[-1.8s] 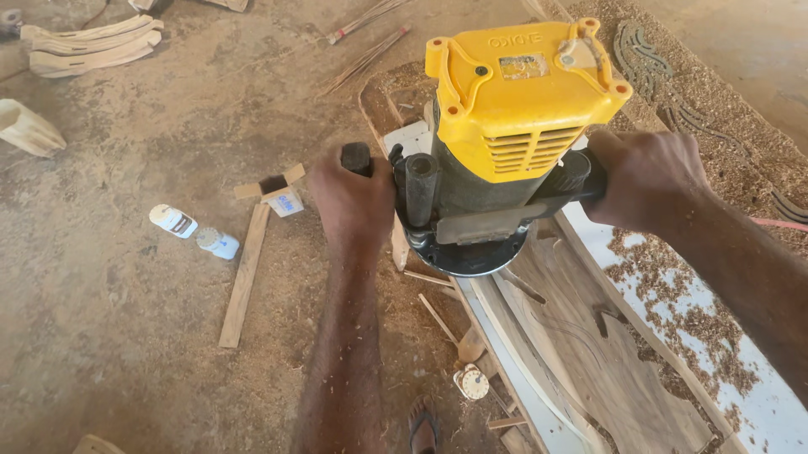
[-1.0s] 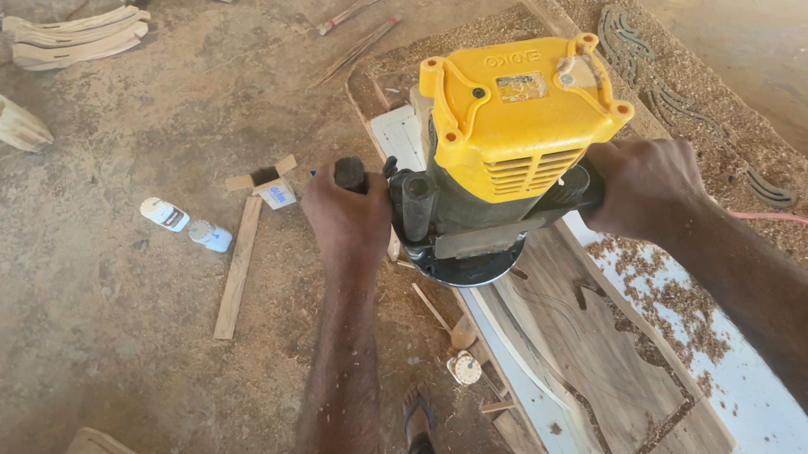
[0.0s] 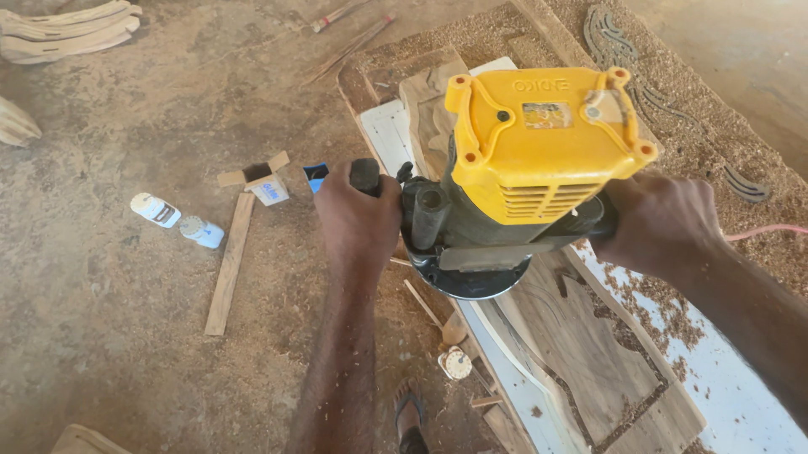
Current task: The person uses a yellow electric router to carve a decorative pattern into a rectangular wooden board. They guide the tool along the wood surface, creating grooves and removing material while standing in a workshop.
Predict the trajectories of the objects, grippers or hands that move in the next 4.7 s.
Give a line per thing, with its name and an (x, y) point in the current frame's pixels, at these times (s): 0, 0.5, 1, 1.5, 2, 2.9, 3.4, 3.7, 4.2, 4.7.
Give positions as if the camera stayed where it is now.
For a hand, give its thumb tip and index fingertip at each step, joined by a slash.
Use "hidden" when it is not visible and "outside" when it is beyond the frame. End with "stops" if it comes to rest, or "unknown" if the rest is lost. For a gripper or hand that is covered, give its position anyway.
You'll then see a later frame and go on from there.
yellow and black electric router: (508, 192) (530, 179) (563, 189) (583, 179) (584, 181) (562, 171) (543, 169) (525, 164) (520, 171) (523, 180)
left hand: (384, 179)/(375, 175) (384, 169)/(373, 163) (402, 172)/(390, 167) (418, 168)/(408, 161) (413, 178)/(400, 177) (402, 171)/(391, 165) (392, 166)/(386, 167) (380, 158)/(374, 157) (364, 183)/(361, 196) (364, 201)/(360, 216)
right hand: (602, 222)/(609, 215) (623, 202)/(628, 181) (661, 221)/(670, 208) (669, 207)/(674, 176) (671, 208)/(670, 166) (657, 191)/(696, 189) (652, 193)/(664, 179) (636, 190)/(645, 174) (628, 184)/(632, 162) (633, 179)/(645, 156)

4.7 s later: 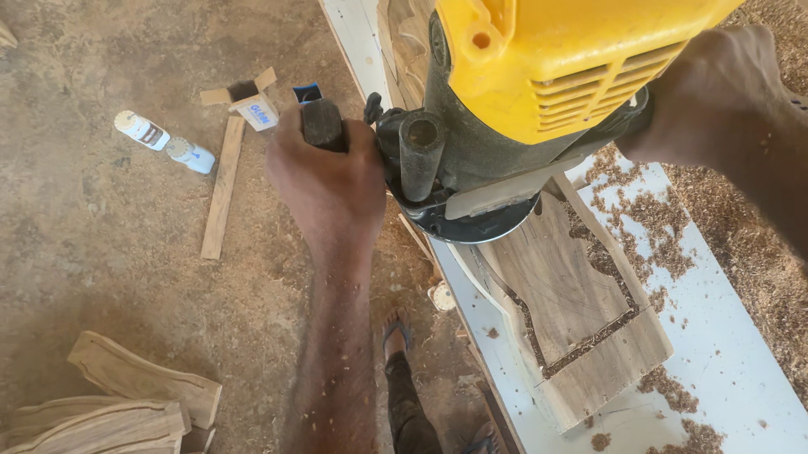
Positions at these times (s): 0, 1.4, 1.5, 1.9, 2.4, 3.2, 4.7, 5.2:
yellow and black electric router: (520, 111) (497, 132) (498, 130) (514, 118) (508, 103) (515, 82) (516, 133) (527, 138)
left hand: (345, 126)/(339, 142) (348, 176)/(353, 185) (349, 172)/(352, 183) (352, 156)/(354, 170) (341, 134)/(343, 153) (348, 96)/(341, 102) (333, 150)/(329, 165) (338, 154)/(334, 166)
right hand: (642, 117)/(659, 90) (614, 124)/(612, 101) (616, 127)/(613, 101) (624, 120)/(615, 81) (627, 109)/(620, 47) (619, 95)/(625, 67) (610, 107)/(604, 45) (635, 120)/(623, 47)

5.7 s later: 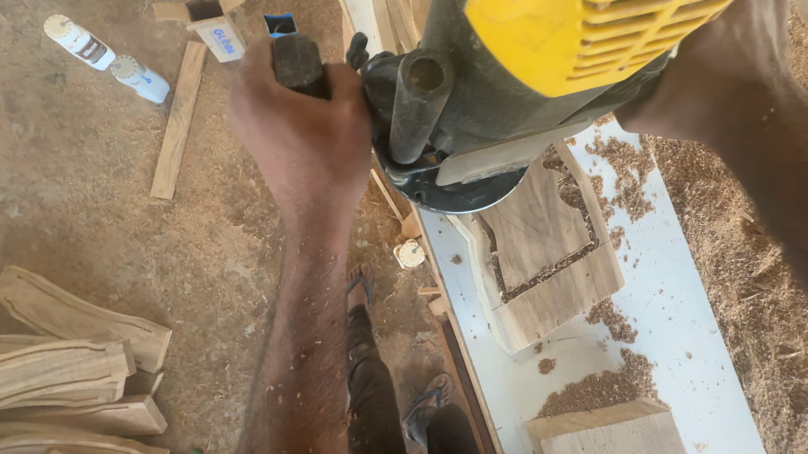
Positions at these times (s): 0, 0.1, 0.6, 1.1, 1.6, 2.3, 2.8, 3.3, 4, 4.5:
yellow and black electric router: (530, 82) (539, 80) (562, 76) (581, 67) (556, 53) (489, 44) (423, 32) (404, 21) (420, 57) (417, 66)
left hand: (326, 66)/(317, 73) (330, 65)/(321, 74) (349, 71)/(341, 72) (373, 72)/(355, 71) (339, 55)/(327, 57) (293, 50)/(283, 60) (257, 31)/(251, 40) (247, 7)/(240, 13) (267, 96)/(270, 123) (272, 92)/(269, 123)
right hand: (642, 87)/outside (645, 95)/(647, 1) (641, 83)/(642, 38) (638, 86)/(642, 37) (644, 85)/(654, 21) (613, 62)/(642, 27) (583, 66)/(595, 38) (563, 52)/(585, 25) (561, 74)/(567, 64) (554, 84)/(567, 58)

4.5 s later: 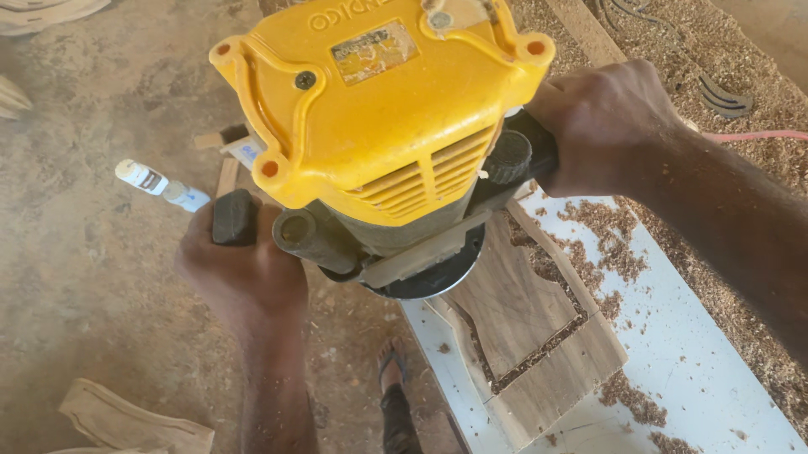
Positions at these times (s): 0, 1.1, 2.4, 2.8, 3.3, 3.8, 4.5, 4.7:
yellow and black electric router: (394, 161) (299, 152) (317, 128) (351, 131) (404, 113) (436, 121) (428, 154) (402, 160)
left hand: (267, 209)/(266, 236) (226, 169)/(211, 157) (238, 140)/(233, 148) (247, 153)/(250, 198) (259, 141)/(258, 161) (274, 148)/(270, 170) (267, 202)/(263, 228) (266, 199)/(261, 247)
right hand: (532, 150)/(538, 125) (499, 150)/(501, 125) (509, 141)/(504, 105) (521, 141)/(523, 115) (541, 123)/(554, 110) (557, 130)/(565, 110) (569, 144)/(586, 146) (535, 129)/(533, 109)

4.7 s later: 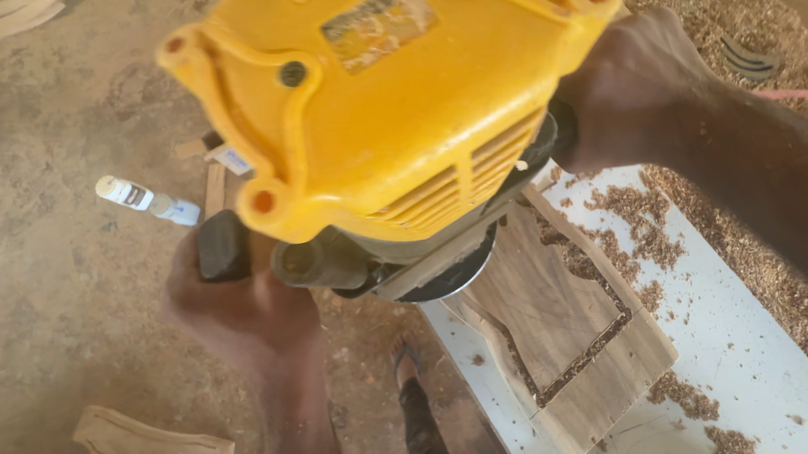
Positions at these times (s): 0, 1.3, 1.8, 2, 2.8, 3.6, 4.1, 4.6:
yellow and black electric router: (407, 158) (318, 149) (319, 138) (322, 134) (441, 93) (410, 79) (422, 98) (437, 115)
left hand: (266, 216)/(266, 268) (249, 179)/(235, 186) (244, 170)/(241, 196) (242, 170)/(246, 209) (279, 130)/(275, 152) (273, 112)/(271, 120) (277, 134)/(275, 155) (289, 150)/(285, 168)
right hand: (542, 109)/(538, 87) (516, 111)/(522, 89) (523, 111)/(527, 84) (522, 107)/(527, 84) (570, 98)/(581, 86) (542, 125)/(549, 92) (543, 122)/(557, 105) (551, 131)/(570, 112)

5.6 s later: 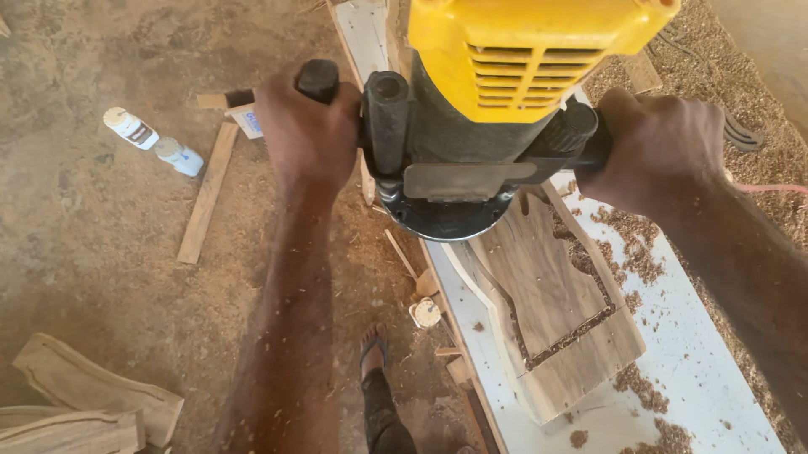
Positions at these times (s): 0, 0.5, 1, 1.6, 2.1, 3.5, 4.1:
yellow and black electric router: (492, 101) (473, 85) (484, 58) (502, 96) (478, 69) (485, 55) (474, 107)
left hand: (339, 91)/(336, 106) (335, 83)/(330, 91) (348, 66)/(345, 72) (358, 94)/(354, 99) (341, 77)/(337, 87) (356, 63)/(349, 64) (348, 111)/(342, 121)
right hand: (584, 149)/(605, 134) (581, 141)/(593, 133) (578, 136)/(590, 119) (584, 152)/(602, 142) (574, 137)/(589, 125) (580, 136)/(592, 127) (568, 171)/(582, 158)

